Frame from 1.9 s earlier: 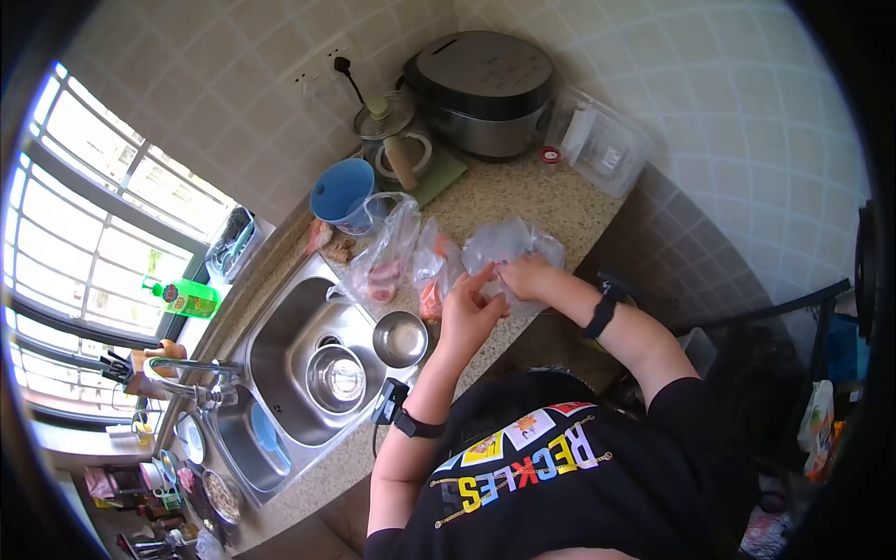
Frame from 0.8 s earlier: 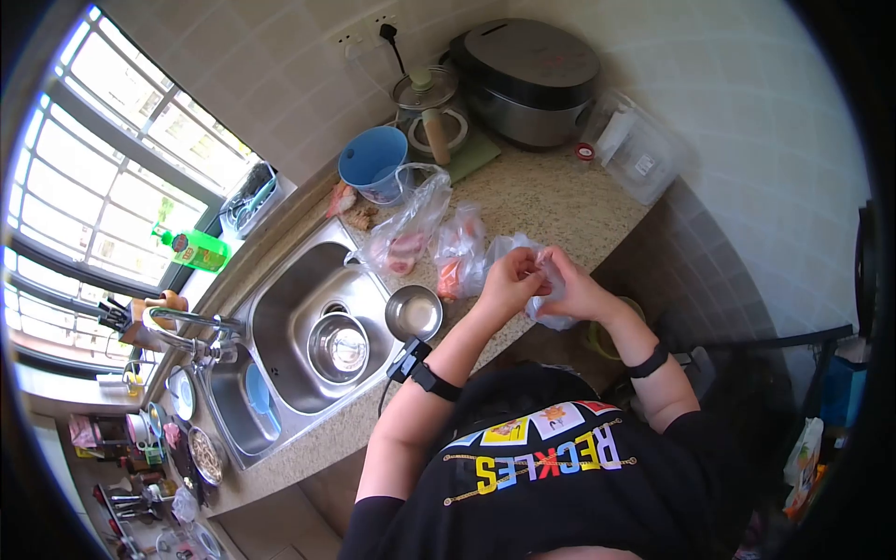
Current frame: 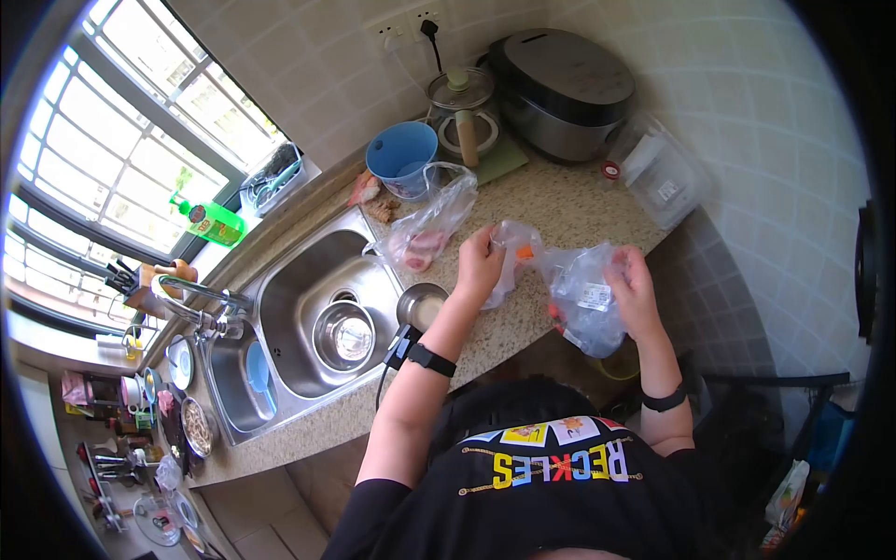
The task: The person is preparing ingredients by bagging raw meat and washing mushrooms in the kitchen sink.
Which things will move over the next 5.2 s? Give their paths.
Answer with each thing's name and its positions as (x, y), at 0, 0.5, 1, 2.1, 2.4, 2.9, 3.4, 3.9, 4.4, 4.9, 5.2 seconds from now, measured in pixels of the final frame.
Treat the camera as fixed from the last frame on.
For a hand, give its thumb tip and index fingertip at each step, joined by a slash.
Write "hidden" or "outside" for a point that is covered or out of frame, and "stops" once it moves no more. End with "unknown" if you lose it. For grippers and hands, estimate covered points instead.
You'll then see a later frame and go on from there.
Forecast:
clear plastic bag of carrots: (514, 255) (514, 276) (424, 444) outside outside outside outside outside hidden hidden hidden
clear plastic bag of red chilies: (585, 297) (597, 325) (479, 459) outside outside outside outside outside hidden hidden hidden
left hand: (502, 242)/(502, 231) (492, 260)/(496, 245) (433, 454)/(438, 434) outside outside outside outside outside unknown
right hand: (604, 269)/(613, 259) (603, 313)/(614, 284) (463, 434)/(449, 428) outside outside outside outside outside unknown

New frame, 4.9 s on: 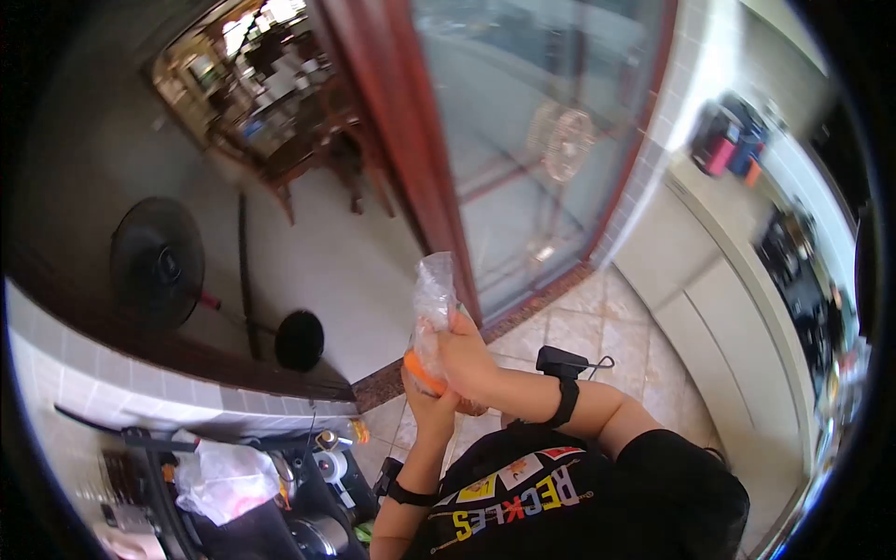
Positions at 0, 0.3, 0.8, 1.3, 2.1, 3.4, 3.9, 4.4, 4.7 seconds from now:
clear plastic bag of carrots: (433, 343) (312, 291) (269, 173) (343, 88) (439, 33) outside outside outside outside
clear plastic bag of red chilies: (464, 272) (350, 199) (265, 146) (351, 66) (447, 22) outside outside outside outside
refrigerator door: hidden hidden outside outside outside (550, 14) (584, 47) stops
left hand: (456, 379)/(419, 348) (330, 293)/(300, 292) (253, 167)/(246, 153) (326, 74)/(330, 67) (419, 0)/(433, 8) outside outside outside outside
right hand: (417, 324)/(413, 317) (285, 273)/(284, 257) (257, 135)/(256, 137) (337, 54)/(349, 50) outside outside outside outside outside

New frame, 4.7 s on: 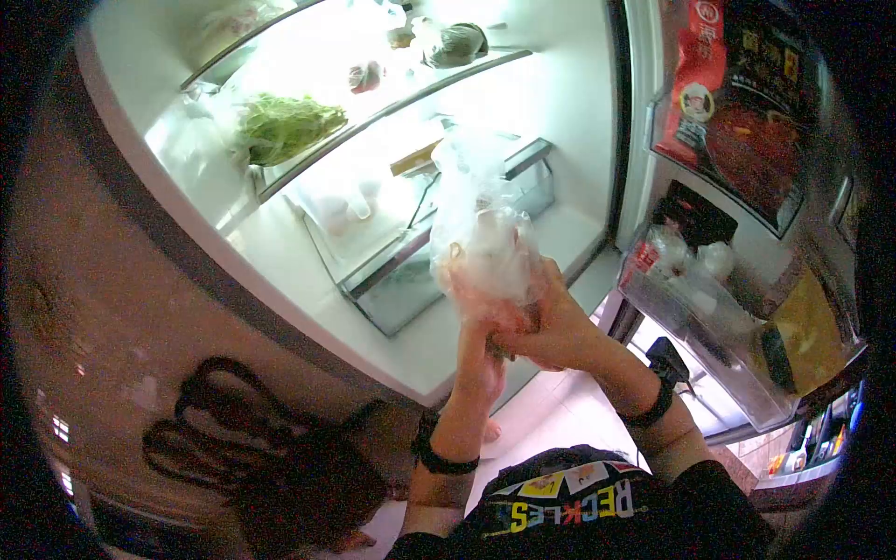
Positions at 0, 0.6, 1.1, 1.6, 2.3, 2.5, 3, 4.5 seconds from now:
clear plastic bag of carrots: (487, 259) outside outside outside outside outside outside hidden
clear plastic bag of red chilies: (487, 238) outside outside outside outside outside outside hidden
refrigerator door: (749, 217) (749, 217) (749, 217) (749, 217) (749, 217) (749, 217) (755, 238) (767, 217)
left hand: (478, 311)/(495, 287) (463, 286)/(476, 262) (466, 288)/(476, 274) (478, 282)/(487, 269) (589, 346)/(595, 329) (656, 347)/(656, 330) (810, 391)/(803, 359) unknown
right hand: (495, 345)/(518, 238) outside outside outside (650, 336)/(641, 283) (848, 329)/(861, 299) unknown

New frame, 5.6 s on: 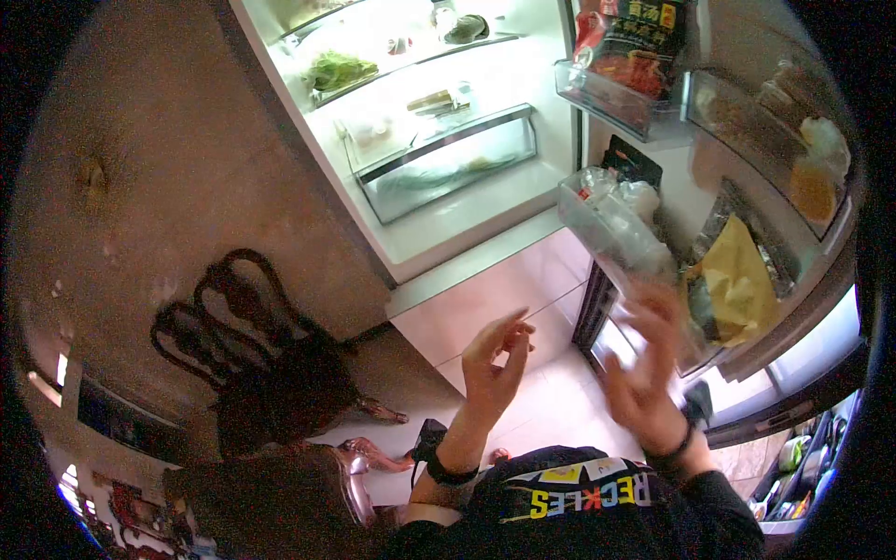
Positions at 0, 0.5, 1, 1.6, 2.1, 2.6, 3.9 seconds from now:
small gold cardboard box: (435, 101) (435, 101) (429, 88) stops
left hand: (521, 334)/(521, 308) (398, 295)/(399, 280) (403, 230)/(406, 219) (407, 227)/(409, 218) (410, 232)/(413, 224) (413, 236)/(416, 228) (424, 229)/(428, 223)
right hand: (616, 344)/(626, 313) (408, 102)/(413, 74) (408, 89)/(425, 72) (419, 91)/(433, 68) (417, 95)/(430, 70) (429, 102)/(429, 101) (433, 60)/(438, 66)

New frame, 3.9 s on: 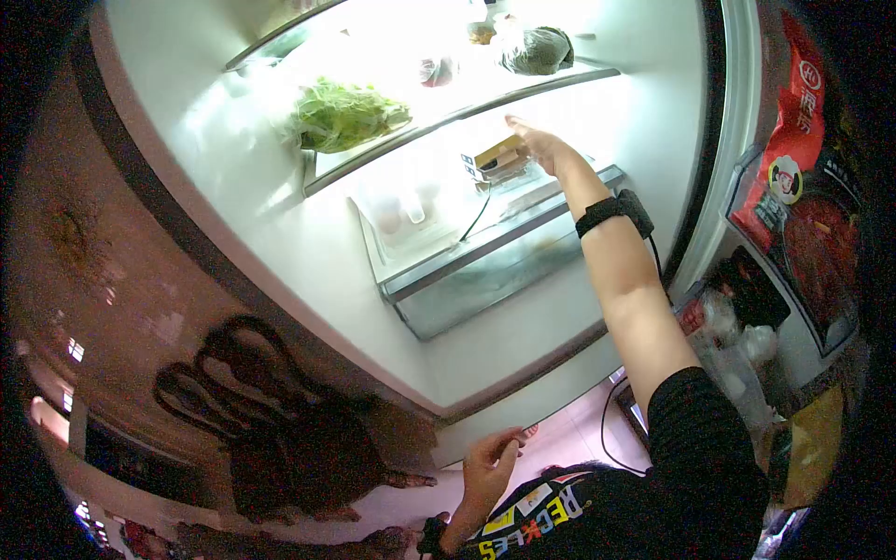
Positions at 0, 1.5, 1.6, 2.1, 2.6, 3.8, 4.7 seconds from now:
small gold cardboard box: (496, 155) (481, 177) stops
clear crisper drawer: (504, 259) (504, 259) (504, 259) (540, 309) (547, 339) stops
plastic bag of green onions: (493, 269) (493, 269) (493, 269) (493, 269) (520, 285) (503, 264) (508, 263)
left hand: (515, 440)/(518, 426) (491, 530)/(496, 516) (475, 531)/(480, 516) (453, 481)/(444, 463) (504, 344)/(488, 327) (457, 346)/(465, 333) (461, 361)/(477, 355)
right hand: (506, 117)/(508, 124) (505, 360)/(508, 323) (514, 307)/(509, 286) (559, 331)/(555, 331) (572, 315)/(568, 302) (527, 290)/(514, 286) (538, 294)/(532, 284)

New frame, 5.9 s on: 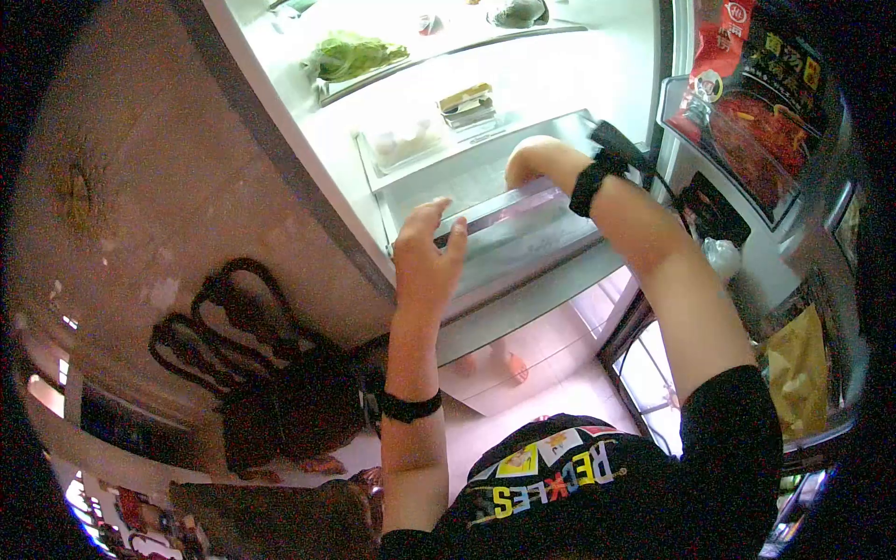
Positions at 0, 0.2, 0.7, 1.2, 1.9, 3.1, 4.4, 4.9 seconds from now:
refrigerator door: (773, 217) (773, 217) (773, 217) (773, 217) (773, 217) (800, 278) (605, 82) (604, 118)
clear crisper drawer: (515, 231) (515, 231) (515, 231) (515, 231) (476, 183) (639, 229) hidden hidden
left hand: (459, 217)/(444, 200) (460, 237)/(452, 220) (465, 238)/(465, 224) (467, 227)/(465, 218) (442, 295)/(442, 275) (652, 434)/(663, 424) (557, 392)/(508, 391) (542, 320)/(496, 336)
right hand: (519, 195)/(526, 193) (527, 195)/(529, 186) (497, 172)/(492, 169) (511, 179)/(516, 159) (486, 169)/(475, 140) unknown

